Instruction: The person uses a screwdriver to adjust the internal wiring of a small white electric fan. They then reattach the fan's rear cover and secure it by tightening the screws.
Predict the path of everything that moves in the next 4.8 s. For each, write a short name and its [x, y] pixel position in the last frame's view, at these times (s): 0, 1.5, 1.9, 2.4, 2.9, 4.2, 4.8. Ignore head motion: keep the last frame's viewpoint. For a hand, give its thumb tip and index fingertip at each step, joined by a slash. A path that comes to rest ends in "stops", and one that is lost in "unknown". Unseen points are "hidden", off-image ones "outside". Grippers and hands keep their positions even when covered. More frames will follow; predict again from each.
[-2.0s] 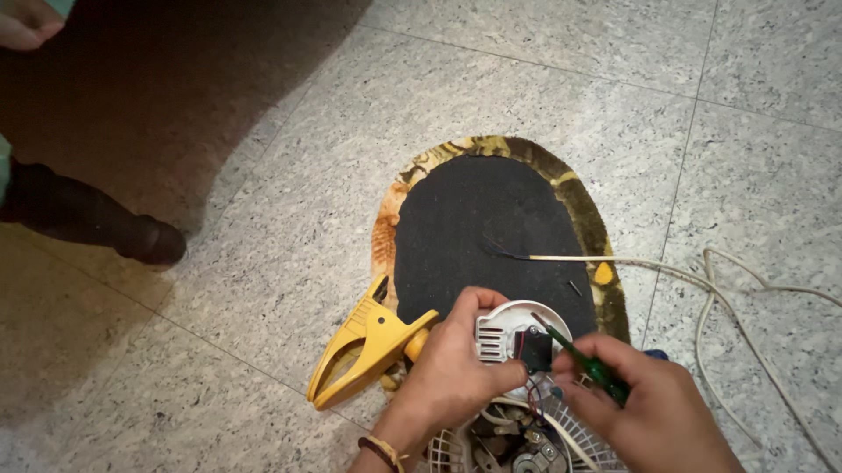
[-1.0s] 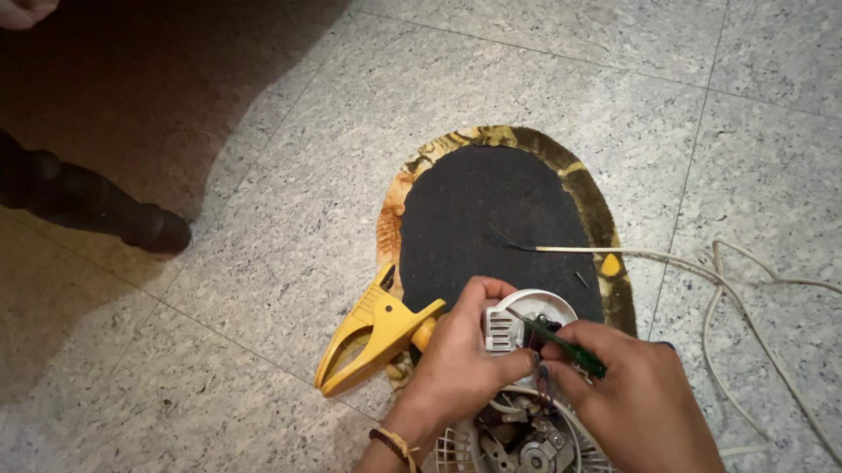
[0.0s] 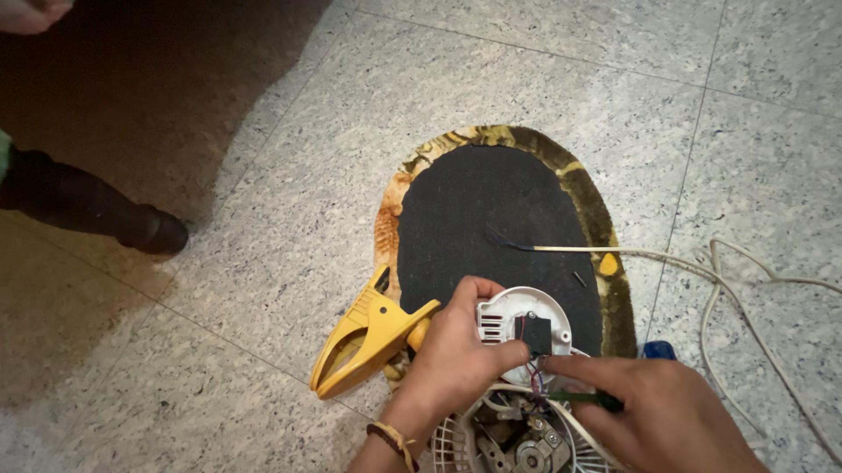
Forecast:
green screwdriver: [581, 398] [574, 357] [612, 357] [632, 348] [610, 355] [589, 360] [600, 333]
white fan rear cover: [525, 328] [540, 320] [538, 329] [539, 333] [534, 329] [539, 332] [540, 334]
left hand: [520, 352]/[501, 304] [546, 338]/[515, 296] [542, 338]/[506, 304] [548, 346]/[516, 300] [521, 343]/[519, 307] [532, 356]/[525, 312] [536, 358]/[524, 316]
right hand: [576, 410]/[548, 366] [555, 369]/[559, 359] [581, 367]/[578, 350] [601, 358]/[602, 347] [590, 382]/[581, 346] [558, 377]/[556, 357] [564, 370]/[581, 356]

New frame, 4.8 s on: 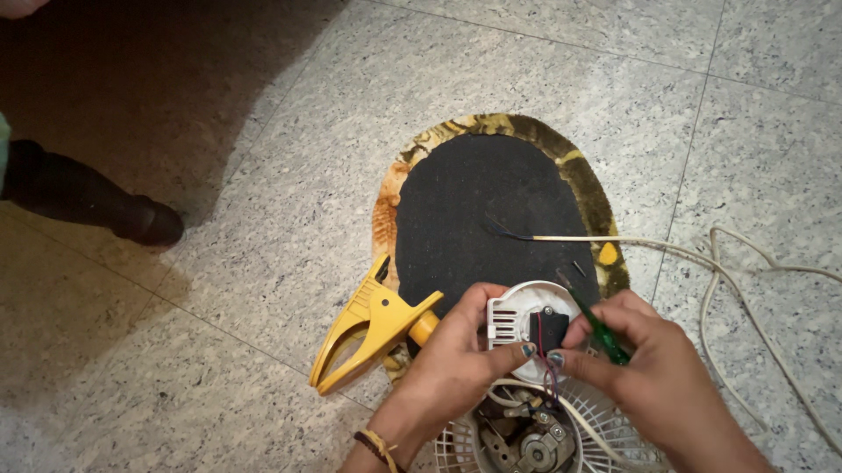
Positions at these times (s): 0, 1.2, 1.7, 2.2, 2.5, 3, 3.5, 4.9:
green screwdriver: [597, 325] [585, 345] [588, 340] [598, 349] [582, 342] [577, 338] [562, 336] [591, 350]
right hand: [562, 362]/[578, 347] [563, 365]/[577, 347] [570, 361]/[579, 353] [582, 374]/[580, 353] [569, 367]/[583, 350] [582, 371]/[592, 357] [579, 367]/[592, 350] [569, 373]/[574, 355]

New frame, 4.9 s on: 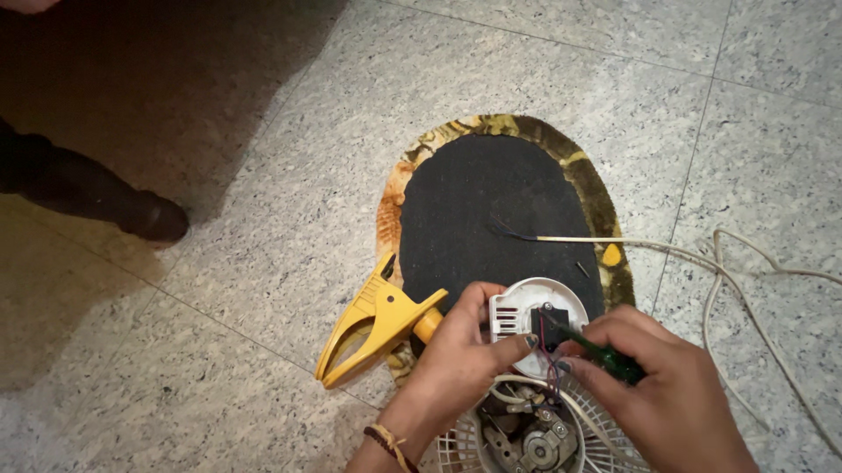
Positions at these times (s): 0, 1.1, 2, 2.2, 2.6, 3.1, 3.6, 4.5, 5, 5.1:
green screwdriver: [596, 351] [594, 345] [620, 326] [646, 342] [649, 377] [646, 379] [620, 372] [606, 361] stops
right hand: [574, 373]/[578, 355] [566, 370]/[560, 351] [614, 346]/[597, 338] [626, 350]/[621, 326] [640, 394]/[628, 369] [633, 395]/[624, 367] [626, 396]/[612, 358] [613, 382]/[609, 359] [610, 388]/[610, 366] [610, 385]/[605, 357]

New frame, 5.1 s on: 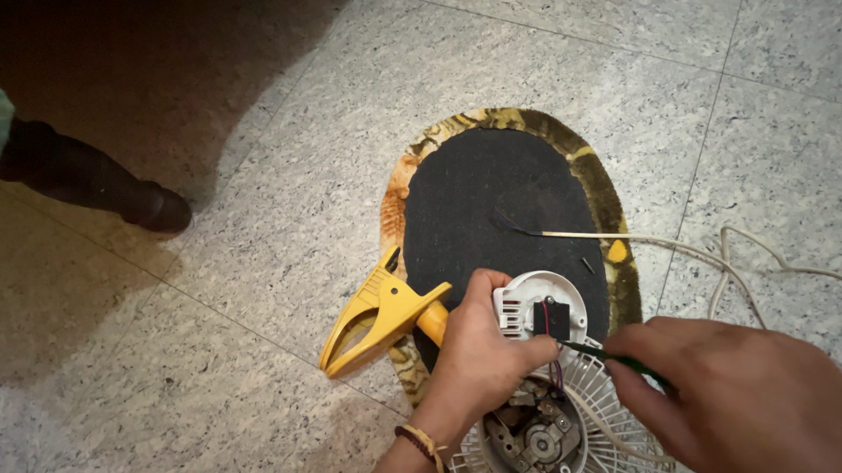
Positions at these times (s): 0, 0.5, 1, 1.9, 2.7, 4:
green screwdriver: [618, 360] [624, 364] [622, 360] [595, 357] [609, 363] [649, 356]
left hand: [551, 346]/[513, 291] [553, 345]/[515, 292] [554, 342]/[516, 289] [542, 345]/[510, 297] [540, 314]/[513, 293] [555, 328]/[514, 291]
right hand: [621, 380]/[616, 352] [623, 379]/[618, 356] [624, 377]/[617, 349] [613, 380]/[617, 362] [618, 391]/[646, 370] [653, 378]/[657, 356]

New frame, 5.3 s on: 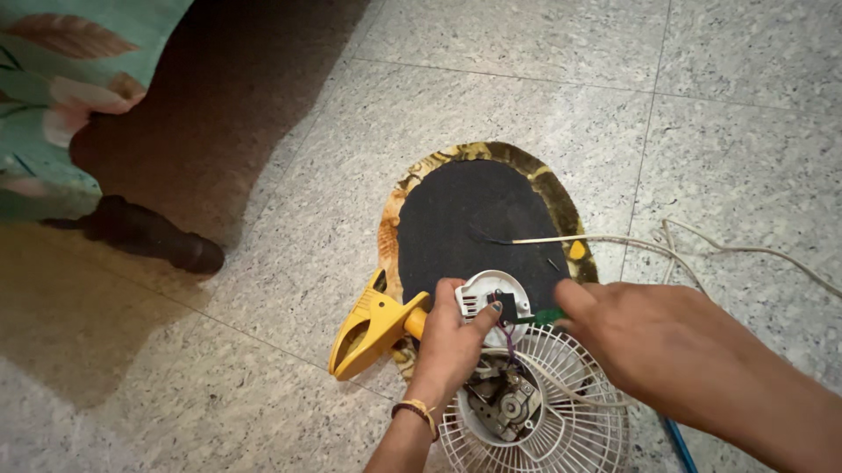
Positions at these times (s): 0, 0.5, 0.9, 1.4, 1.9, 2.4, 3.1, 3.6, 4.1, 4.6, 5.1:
green screwdriver: [547, 317] [541, 319] [544, 328] [529, 326] [539, 316] [541, 317] [535, 323] [541, 322] [536, 325] [518, 325] [520, 324]
left hand: [494, 306]/[473, 290] [491, 303]/[471, 288] [477, 304]/[460, 292] [490, 302]/[471, 286] stops
right hand: [573, 341]/[600, 328] [560, 325]/[568, 321] [566, 348]/[573, 323] [523, 340]/[570, 345] [565, 310]/[574, 309] [556, 317]/[587, 316] [544, 340]/[579, 337] [560, 337]/[564, 318] [547, 329]/[580, 349] [556, 344]/[555, 336] [569, 351]/[543, 333]

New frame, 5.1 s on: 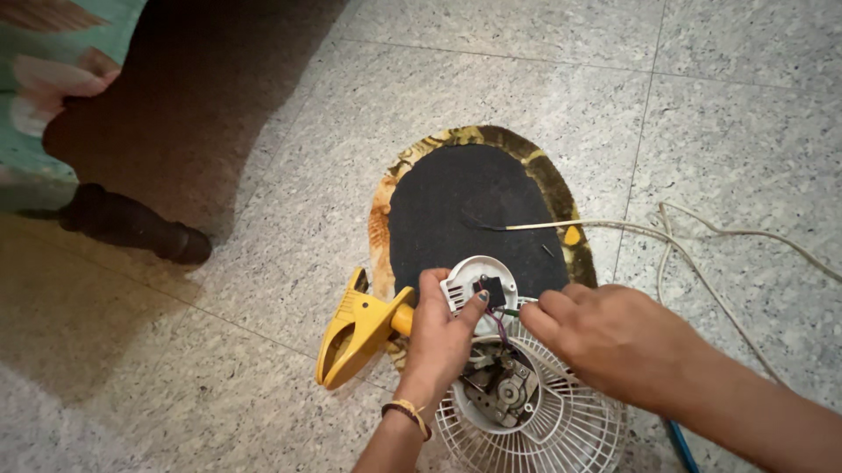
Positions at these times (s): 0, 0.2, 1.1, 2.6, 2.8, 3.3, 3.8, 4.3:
right hand: [564, 340]/[537, 322] [534, 320]/[551, 322] [532, 312]/[552, 311] [542, 330]/[547, 314] [537, 330]/[541, 316] [533, 329]/[537, 316] [555, 327]/[542, 321] [545, 328]/[545, 322]

